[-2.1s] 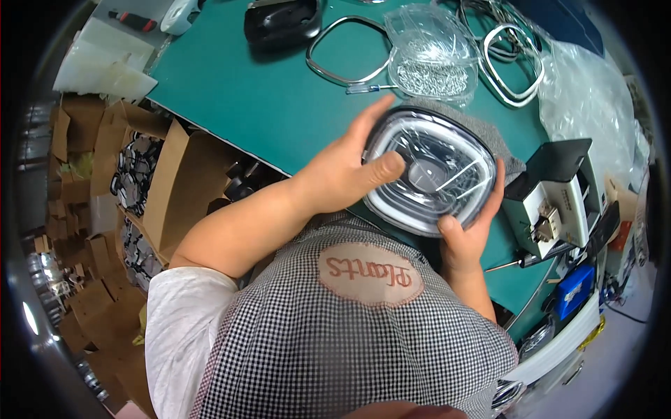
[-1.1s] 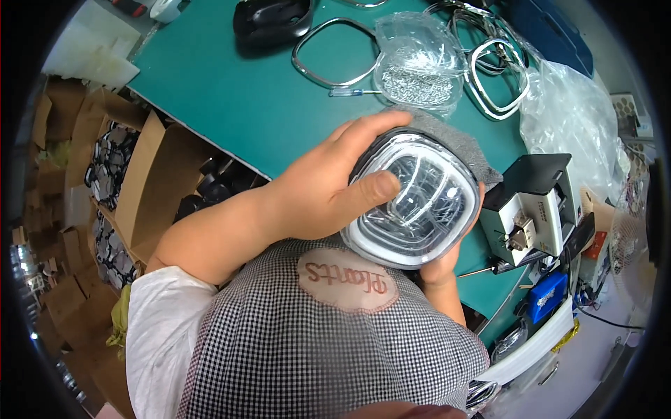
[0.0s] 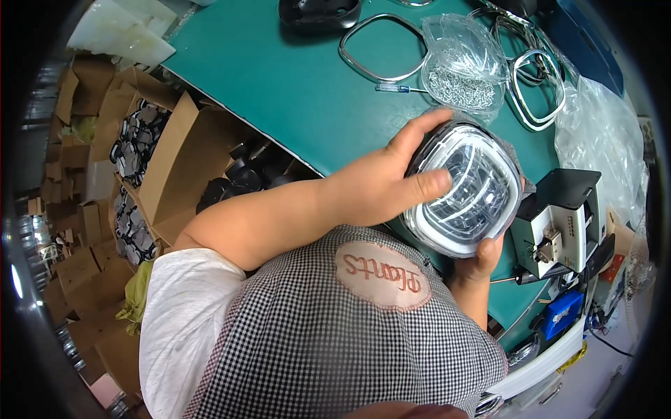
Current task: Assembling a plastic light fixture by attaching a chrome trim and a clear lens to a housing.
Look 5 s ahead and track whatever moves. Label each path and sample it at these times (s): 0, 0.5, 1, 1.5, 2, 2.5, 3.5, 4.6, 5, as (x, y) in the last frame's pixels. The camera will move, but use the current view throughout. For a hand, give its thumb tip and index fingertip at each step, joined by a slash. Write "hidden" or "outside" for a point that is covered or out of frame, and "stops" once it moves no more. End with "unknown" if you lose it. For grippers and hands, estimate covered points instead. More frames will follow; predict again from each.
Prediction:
black light housing with white ring: (459, 185) (459, 192) (462, 196) (454, 204) (465, 192) (460, 196) (450, 184) (444, 176) (442, 173)
clear plastic lens: (463, 190) (457, 199) (458, 206) (451, 211) (461, 196) (457, 198) (456, 184) (450, 174) (406, 161)
left hand: (443, 187)/(445, 118) (445, 185)/(440, 116) (454, 197)/(447, 125) (455, 191)/(454, 136) (439, 229)/(482, 146) (414, 235)/(501, 195) (420, 222)/(496, 166) (417, 218)/(494, 157) (410, 186)/(432, 90)
right hand: (492, 243)/(506, 177) (465, 259)/(522, 193) (500, 240)/(505, 181) (469, 250)/(498, 182) (476, 217)/(507, 172) (488, 216)/(499, 169) (496, 218)/(490, 168) (486, 213)/(487, 169) (484, 209)/(489, 168)

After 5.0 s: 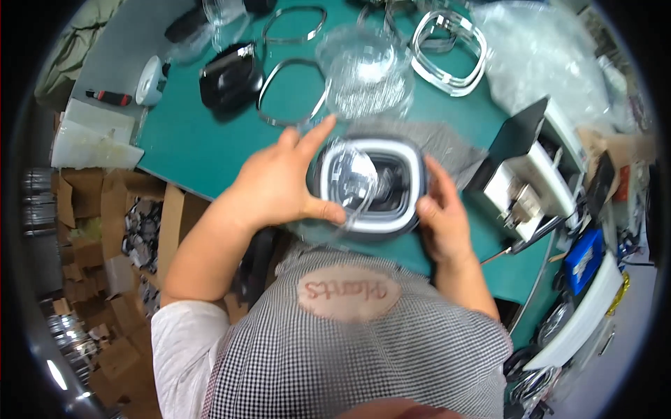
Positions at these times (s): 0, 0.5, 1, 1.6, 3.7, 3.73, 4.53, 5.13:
black light housing with white ring: (372, 186) (368, 189) (365, 183) (399, 183) (389, 177) stops
clear plastic lens: (327, 193) (294, 184) (277, 144) (282, 150) hidden hidden outside hidden
left hand: (340, 212)/(327, 121) (254, 139)/(260, 155) (248, 178)/(250, 138) (244, 162)/(250, 146) outside outside outside (382, 316)/(447, 291)
right hand: (420, 202)/(423, 159) (411, 200)/(417, 161) (378, 193)/(405, 143) (432, 192)/(437, 146) unknown

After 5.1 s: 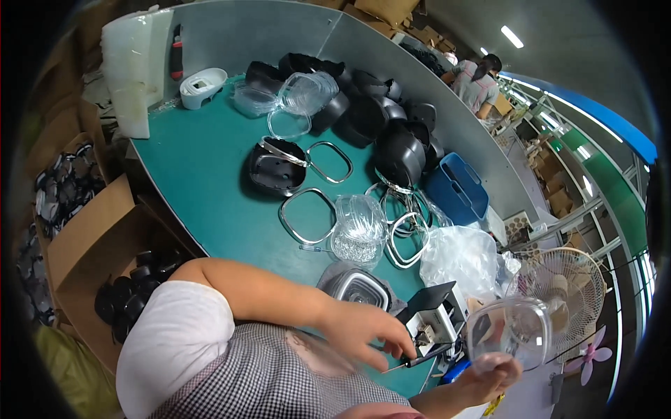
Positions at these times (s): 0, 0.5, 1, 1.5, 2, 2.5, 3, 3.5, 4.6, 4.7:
black light housing with white ring: (360, 293) (360, 293) (360, 293) (360, 293) (360, 293) (360, 293) (360, 293) (356, 303) (352, 306) (358, 304)
clear plastic lens: (510, 335) (379, 316) (353, 309) (357, 309) (362, 318) (360, 310) (336, 253) (320, 275) (320, 280) (320, 281)
left hand: (376, 370)/(410, 357) (355, 305)/(367, 245) (342, 294)/(347, 275) (345, 280)/(350, 274) (336, 349)/(386, 303) (345, 346)/(395, 300) (330, 282)/(338, 206) (307, 274)/(334, 236) unknown
right hand: (499, 369)/(509, 356) (402, 341)/(392, 336) (364, 336)/(364, 320) (367, 339)/(364, 333) (377, 338)/(370, 336) (375, 339)/(367, 335) (387, 325)/(384, 319) (372, 313)/(385, 301) (361, 314)/(382, 302) (361, 314)/(382, 302)

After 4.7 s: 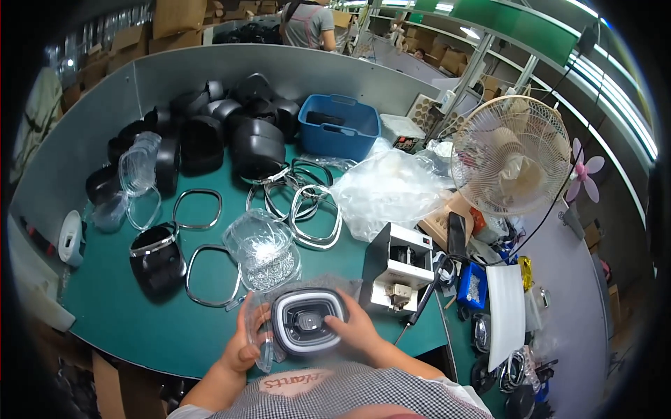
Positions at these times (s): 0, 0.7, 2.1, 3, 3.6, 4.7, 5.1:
clear plastic lens: (259, 330) (257, 330) (316, 330) (311, 322) (312, 324) (317, 318) (319, 326)
left hand: (253, 353)/(251, 293) (250, 349)/(249, 290) (314, 366)/(336, 306) (305, 355)/(333, 302) (304, 355)/(336, 305) (299, 327)/(271, 294) (301, 336)/(272, 300)
right hand: (326, 319)/(339, 290) (326, 324)/(329, 288) (337, 306)/(330, 284) (328, 334)/(326, 285) (326, 333)/(322, 286) (349, 324)/(339, 277) (347, 340)/(346, 280)

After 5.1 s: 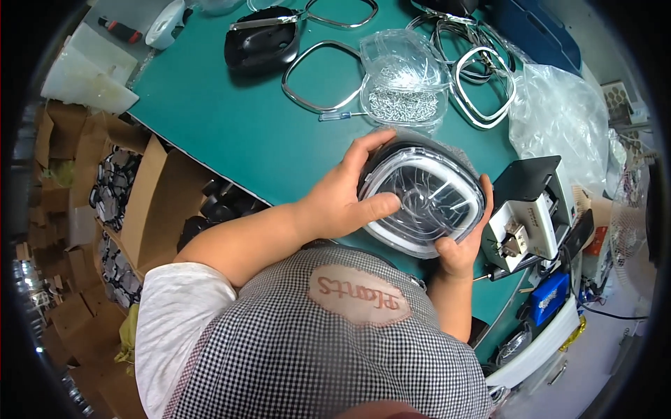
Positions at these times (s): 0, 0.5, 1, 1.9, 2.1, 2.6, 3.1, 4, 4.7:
black light housing with white ring: (424, 197) (412, 193) (411, 191) (409, 195) (407, 191) (411, 187) (407, 181) (415, 181) (407, 179)
clear plastic lens: (423, 203) (408, 206) (409, 198) (407, 202) (405, 197) (411, 190) (408, 181) (414, 180) (406, 179)
left hand: (397, 200)/(389, 132) (384, 162)/(393, 132) (388, 169)/(386, 134) (376, 144)/(391, 137) (373, 146)/(390, 139) (382, 163)/(380, 137) (376, 164)/(373, 135) (394, 215)/(424, 129) (382, 214)/(438, 147)
right hand: (440, 245)/(482, 175) (429, 245)/(477, 176) (446, 206)/(464, 163) (425, 228)/(469, 168) (432, 213)/(462, 164) (444, 197)/(461, 163) (440, 211)/(463, 163) (452, 186)/(455, 155) (477, 196)/(449, 157)

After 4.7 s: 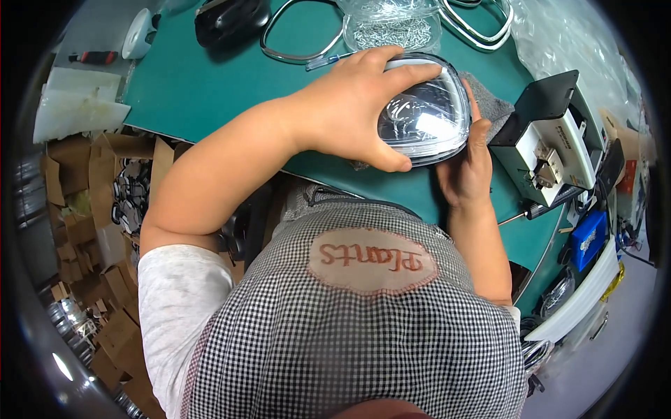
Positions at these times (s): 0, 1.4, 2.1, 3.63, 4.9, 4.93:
black light housing with white ring: (412, 111) (408, 124) (407, 119) (412, 126) (420, 116) (418, 116)
clear plastic lens: (409, 109) (359, 114) (397, 121) (413, 134) (417, 121) (416, 121)
left hand: (392, 153)/(436, 67) (381, 130)/(387, 53) (336, 82)/(341, 95) (383, 126)/(364, 72) (394, 83)/(390, 54) (396, 83)/(394, 56)
right hand: (494, 116)/(455, 82) (455, 122)/(445, 89) (482, 110)/(447, 86) (455, 168)/(472, 88) (429, 150)/(474, 91) (429, 152)/(476, 92)

